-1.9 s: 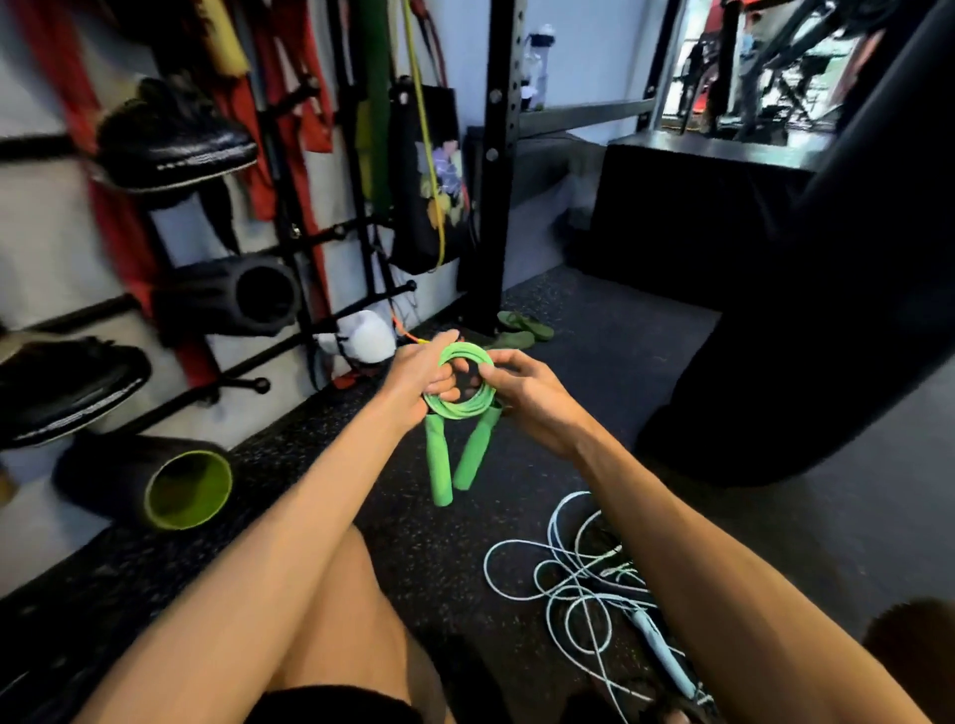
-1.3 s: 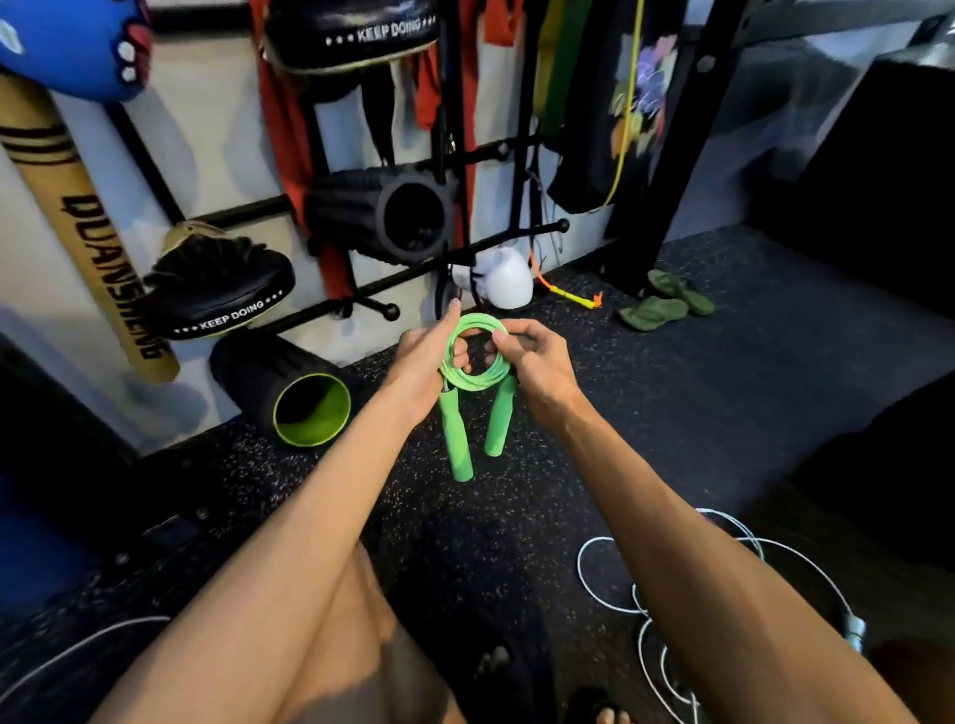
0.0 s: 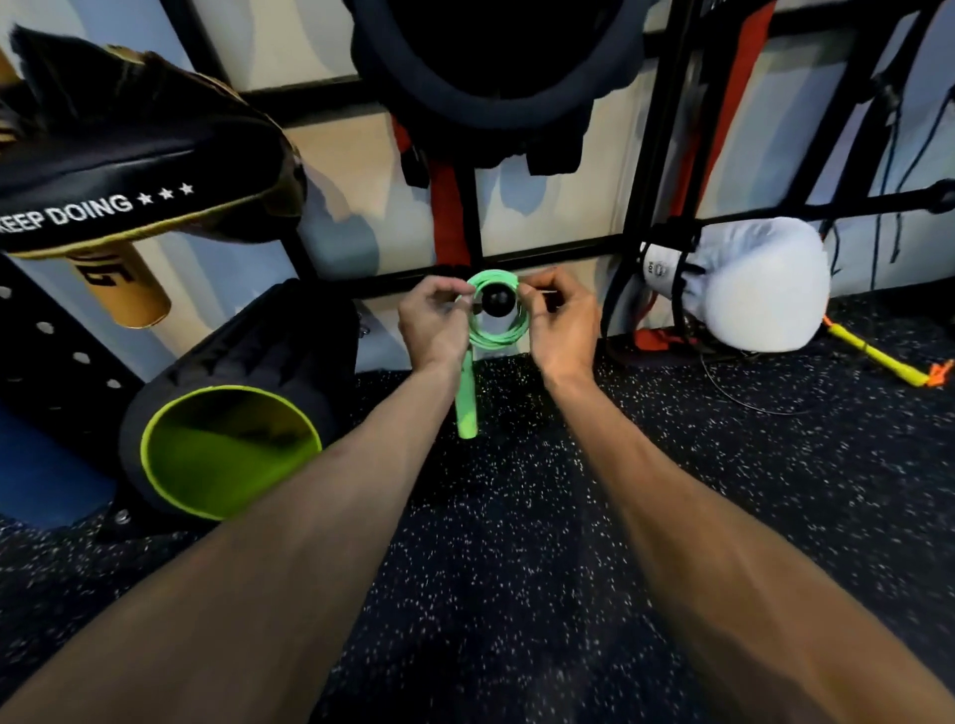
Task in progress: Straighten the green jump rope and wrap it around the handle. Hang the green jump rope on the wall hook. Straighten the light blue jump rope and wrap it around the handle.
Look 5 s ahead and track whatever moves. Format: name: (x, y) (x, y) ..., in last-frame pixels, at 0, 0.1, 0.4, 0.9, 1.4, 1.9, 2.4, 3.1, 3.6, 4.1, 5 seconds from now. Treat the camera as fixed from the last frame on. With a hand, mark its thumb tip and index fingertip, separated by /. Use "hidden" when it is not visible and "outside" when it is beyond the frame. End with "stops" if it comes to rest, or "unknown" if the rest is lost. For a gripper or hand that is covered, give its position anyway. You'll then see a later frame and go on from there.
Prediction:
green jump rope: (489, 325) (489, 320) (484, 305) (476, 299) (476, 299) (476, 299) hidden hidden hidden hidden hidden
left hand: (467, 310)/(472, 293) (465, 306)/(474, 286) (461, 300)/(471, 276) (479, 415)/(500, 404) outside unknown
right hand: (528, 288)/(522, 285) (530, 297)/(519, 289) (506, 319)/(504, 288) (576, 422)/(563, 412) outside unknown

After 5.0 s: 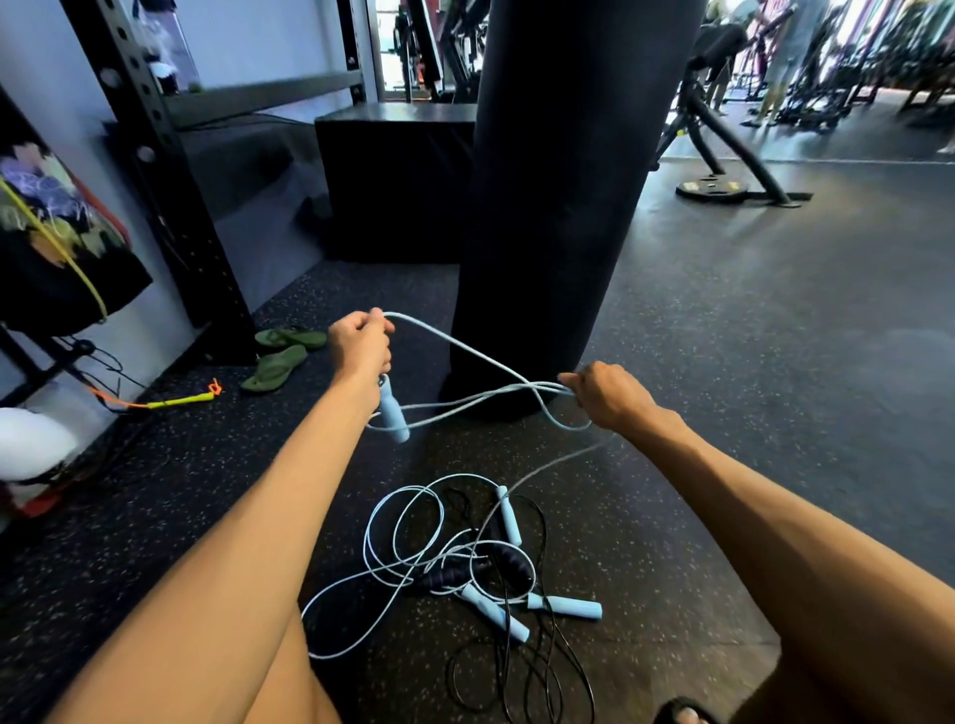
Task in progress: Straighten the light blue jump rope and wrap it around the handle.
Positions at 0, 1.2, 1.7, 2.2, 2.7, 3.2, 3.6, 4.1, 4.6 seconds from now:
light blue jump rope: (455, 400) (481, 441) (470, 404) (473, 418) (484, 413) (490, 400) (457, 388) (457, 401) (476, 408)
left hand: (375, 315)/(387, 333) (491, 346)/(491, 370) (427, 311)/(444, 308) (480, 346)/(488, 358) (499, 344)/(508, 367) (479, 322)/(486, 338) (414, 317)/(430, 327) (454, 325)/(463, 343) (493, 346)/(493, 368)
right hand: (561, 376)/(583, 405) (504, 395)/(502, 393) (515, 447)/(523, 457) (516, 365)/(512, 373) (526, 339)/(537, 353) (523, 384)/(528, 393) (549, 423)/(534, 395) (529, 409)/(528, 362) (506, 379)/(501, 363)

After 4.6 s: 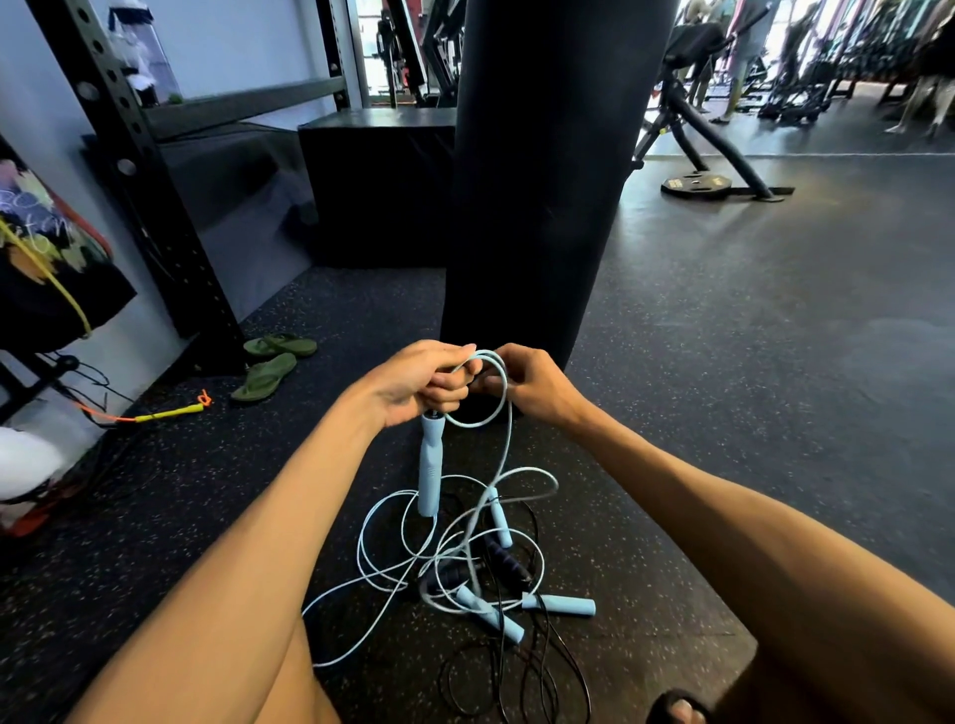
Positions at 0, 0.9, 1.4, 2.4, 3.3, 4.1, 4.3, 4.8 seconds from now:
light blue jump rope: (464, 411) (459, 411) (462, 406) (423, 383) (422, 384) (491, 432) (478, 392) (444, 420)
left hand: (475, 349)/(475, 371) (449, 347)/(454, 374) (470, 348)/(454, 376) (405, 324)/(406, 345) (419, 318)/(436, 335) (488, 374)/(486, 403) (452, 341)/(466, 356) (442, 361)/(454, 388)
right hand: (489, 381)/(484, 366) (483, 394)/(484, 397) (498, 376)/(513, 386) (583, 436)/(578, 425) (486, 447)/(489, 446) (516, 367)/(523, 379) (527, 387)/(530, 392) (501, 462)/(500, 465)

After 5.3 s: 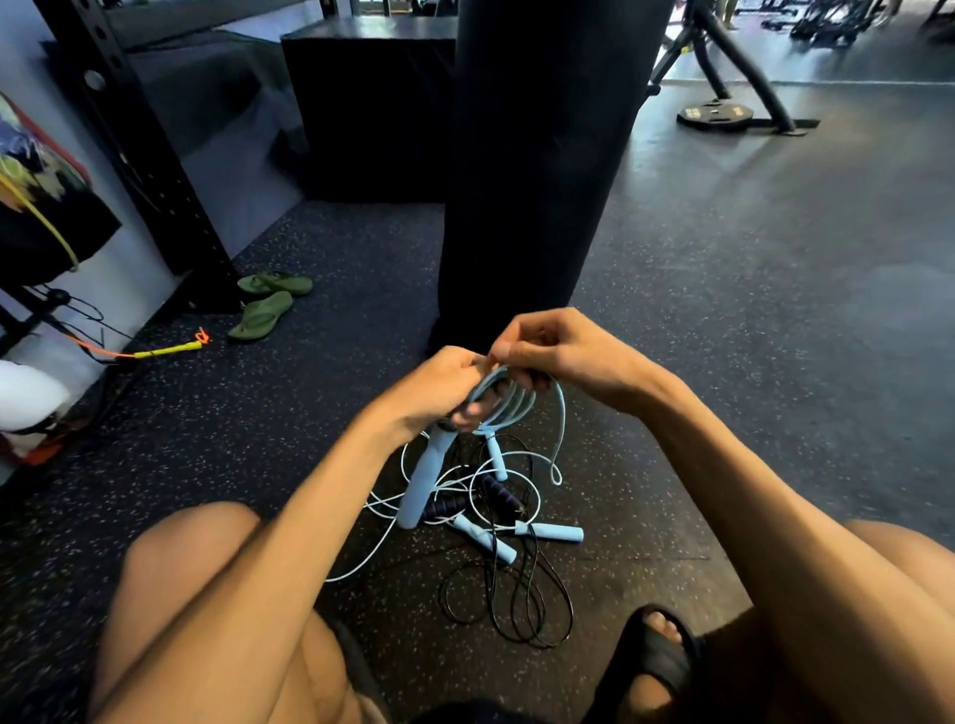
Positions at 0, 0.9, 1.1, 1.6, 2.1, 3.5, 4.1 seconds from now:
light blue jump rope: (480, 406) (430, 379) (461, 383) (493, 393) (448, 345) (454, 360) (415, 377)
left hand: (501, 360)/(504, 394) (420, 308)/(442, 328) (467, 341)/(475, 368) (492, 335)/(491, 370) (423, 296)/(454, 307) (429, 313)/(453, 328) (429, 344)/(433, 363)
right hand: (498, 347)/(502, 362) (495, 435)/(497, 438) (490, 388)/(492, 392) (510, 336)/(522, 351) (496, 430)/(499, 436) (501, 460)/(505, 467) (478, 416)/(483, 424)

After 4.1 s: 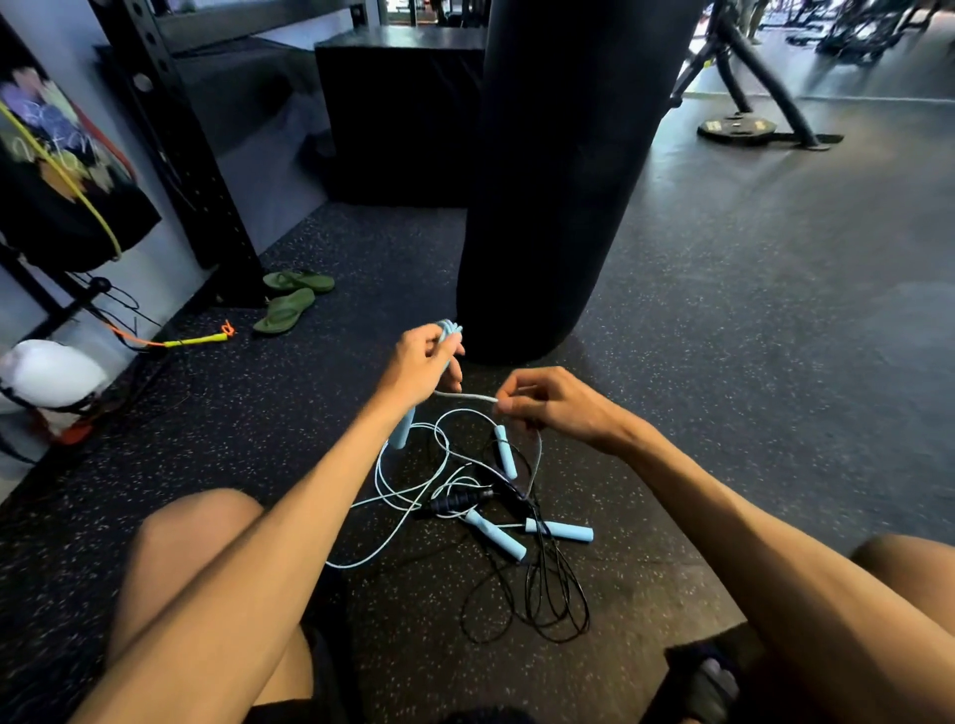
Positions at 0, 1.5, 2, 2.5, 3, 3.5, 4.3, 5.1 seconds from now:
light blue jump rope: (440, 366) (425, 347) (468, 401) (472, 369) (430, 323) (413, 320) (397, 322) (466, 400)
left hand: (454, 336)/(457, 354) (430, 308)/(444, 323) (488, 363)/(484, 401) (460, 311)/(453, 345) (398, 283)/(416, 301) (381, 284)/(394, 299) (361, 286)/(377, 299) (472, 356)/(467, 394)
right hand: (500, 405)/(504, 412) (482, 414)/(485, 424) (496, 328)/(498, 360) (516, 411)/(507, 407) (502, 397)/(508, 406) (506, 413)/(517, 418) (493, 433)/(502, 441) (515, 335)/(509, 358)

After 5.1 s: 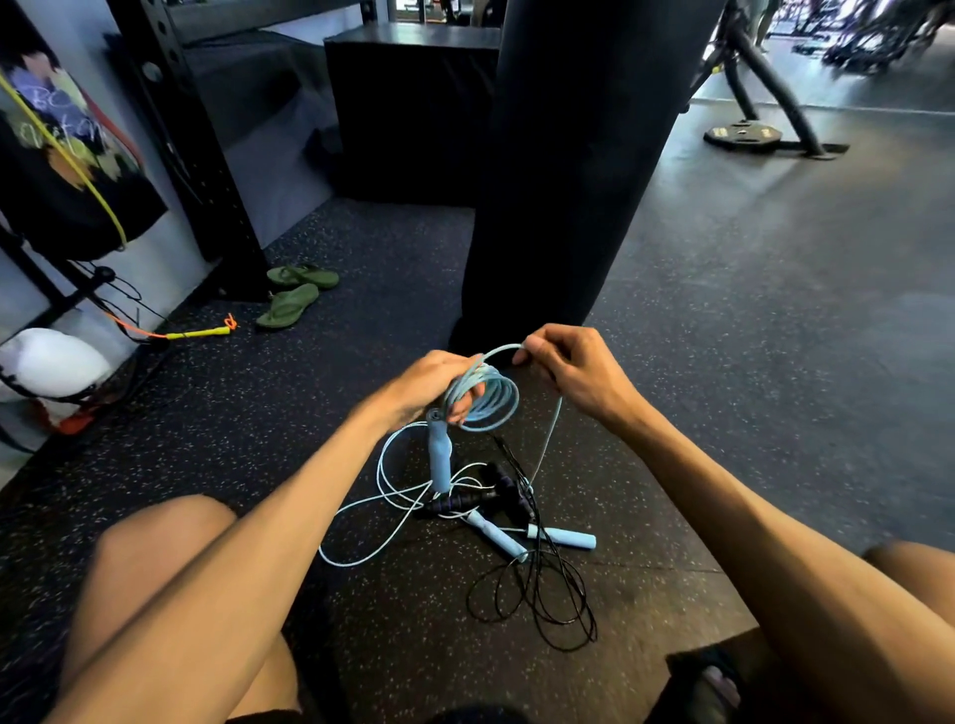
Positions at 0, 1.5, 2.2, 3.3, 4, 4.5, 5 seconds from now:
light blue jump rope: (477, 400) (445, 324) (432, 325) (474, 342) (477, 360) (453, 420) (276, 404)
left hand: (484, 355)/(479, 394) (435, 290)/(439, 311) (428, 301)/(435, 320) (442, 296)/(454, 316) (481, 361)/(471, 366) (467, 393)/(462, 428) (264, 352)/(277, 397)
right hand: (530, 335)/(523, 359) (478, 415)/(479, 431) (472, 430)/(479, 442) (502, 399)/(507, 410) (486, 399)/(484, 404) (469, 428)/(466, 386) (285, 390)/(282, 373)

